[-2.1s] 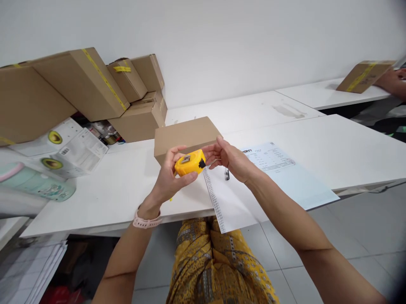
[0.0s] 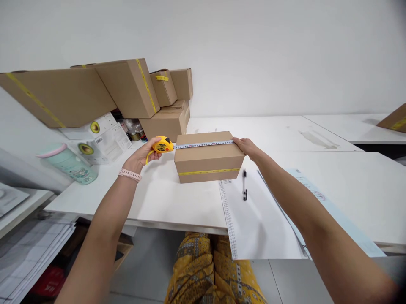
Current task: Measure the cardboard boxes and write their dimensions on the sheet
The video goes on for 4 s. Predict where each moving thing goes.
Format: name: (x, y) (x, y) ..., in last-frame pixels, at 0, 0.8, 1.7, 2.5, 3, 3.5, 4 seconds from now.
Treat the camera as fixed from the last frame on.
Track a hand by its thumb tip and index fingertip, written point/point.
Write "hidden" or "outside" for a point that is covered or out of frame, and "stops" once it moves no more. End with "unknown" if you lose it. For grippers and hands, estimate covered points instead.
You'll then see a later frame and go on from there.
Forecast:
yellow tape measure: (163, 145) (164, 145) (165, 145) (222, 201) (224, 183) (223, 187) (189, 184)
left hand: (163, 139)/(165, 142) (164, 139)/(166, 142) (166, 139)/(169, 143) (228, 195)/(230, 194) (228, 168)/(230, 174) (228, 171)/(230, 176) (198, 182)/(189, 172)
right hand: (232, 138)/(234, 147) (233, 138)/(232, 146) (233, 139)/(237, 145) (213, 124)/(212, 130) (212, 130)/(208, 133) (213, 133)/(208, 133) (243, 120)/(237, 124)

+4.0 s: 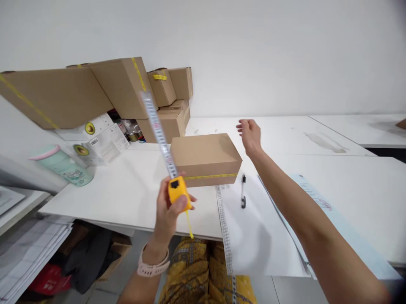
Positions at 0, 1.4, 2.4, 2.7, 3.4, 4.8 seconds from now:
brown cardboard box with yellow tape: (205, 159) (204, 143) (204, 143) (204, 149) (203, 155) (203, 155)
yellow tape measure: (179, 193) (209, 197) (214, 204) (208, 219) (220, 295) (197, 147)
black and clear pen: (243, 191) (243, 191) (243, 191) (243, 191) (243, 191) (282, 200)
left hand: (188, 192)/(180, 180) (216, 193)/(215, 186) (222, 204)/(218, 192) (216, 226)/(210, 204) outside/(229, 278) (201, 152)/(199, 139)
right hand: (242, 122)/(236, 126) (225, 124)/(214, 115) (221, 124)/(212, 120) (213, 132)/(217, 128) (255, 158)/(238, 161) (264, 196)/(258, 189)

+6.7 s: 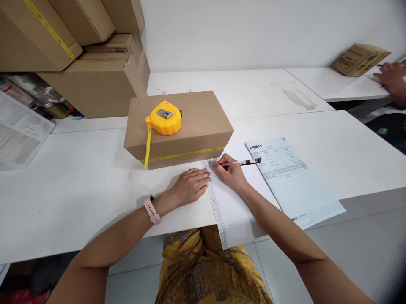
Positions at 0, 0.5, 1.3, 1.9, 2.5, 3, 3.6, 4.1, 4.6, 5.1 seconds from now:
black and clear pen: (238, 163) (237, 163) (238, 162) (238, 161) (238, 162) (239, 161) (238, 160) (237, 163) (236, 153) (236, 153)

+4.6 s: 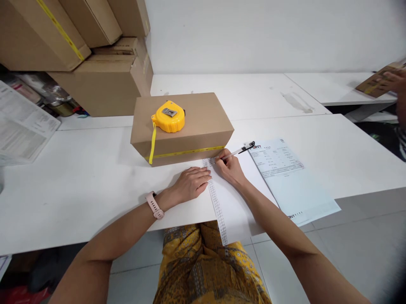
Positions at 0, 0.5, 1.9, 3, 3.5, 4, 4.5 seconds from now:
black and clear pen: (236, 152) (236, 151) (235, 152) (236, 152) (241, 150) (262, 160) (230, 166)
left hand: (206, 181)/(211, 179) (207, 182)/(211, 179) (206, 181)/(211, 179) (206, 181)/(211, 179) (206, 181)/(211, 179) (206, 181)/(210, 179) (203, 173)/(211, 169)
right hand: (217, 160)/(220, 161) (216, 161)/(220, 161) (217, 161)/(220, 161) (218, 161)/(221, 161) (221, 159)/(224, 160) (238, 150)/(236, 155) (240, 158)/(231, 146)

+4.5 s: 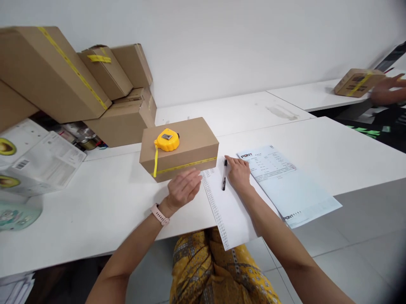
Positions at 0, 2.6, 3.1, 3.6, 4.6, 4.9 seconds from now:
yellow tape measure: (167, 140) (123, 145) (121, 145) (121, 146) (187, 182) (193, 176)
left hand: (198, 181)/(203, 177) (119, 136)/(126, 138) (118, 137)/(128, 140) (118, 137)/(128, 141) (182, 175)/(191, 174) (192, 165)/(197, 167)
right hand: (234, 167)/(225, 157) (202, 127)/(207, 138) (202, 128)/(207, 138) (202, 128)/(206, 138) (179, 113)/(184, 123) (177, 119)/(184, 126)

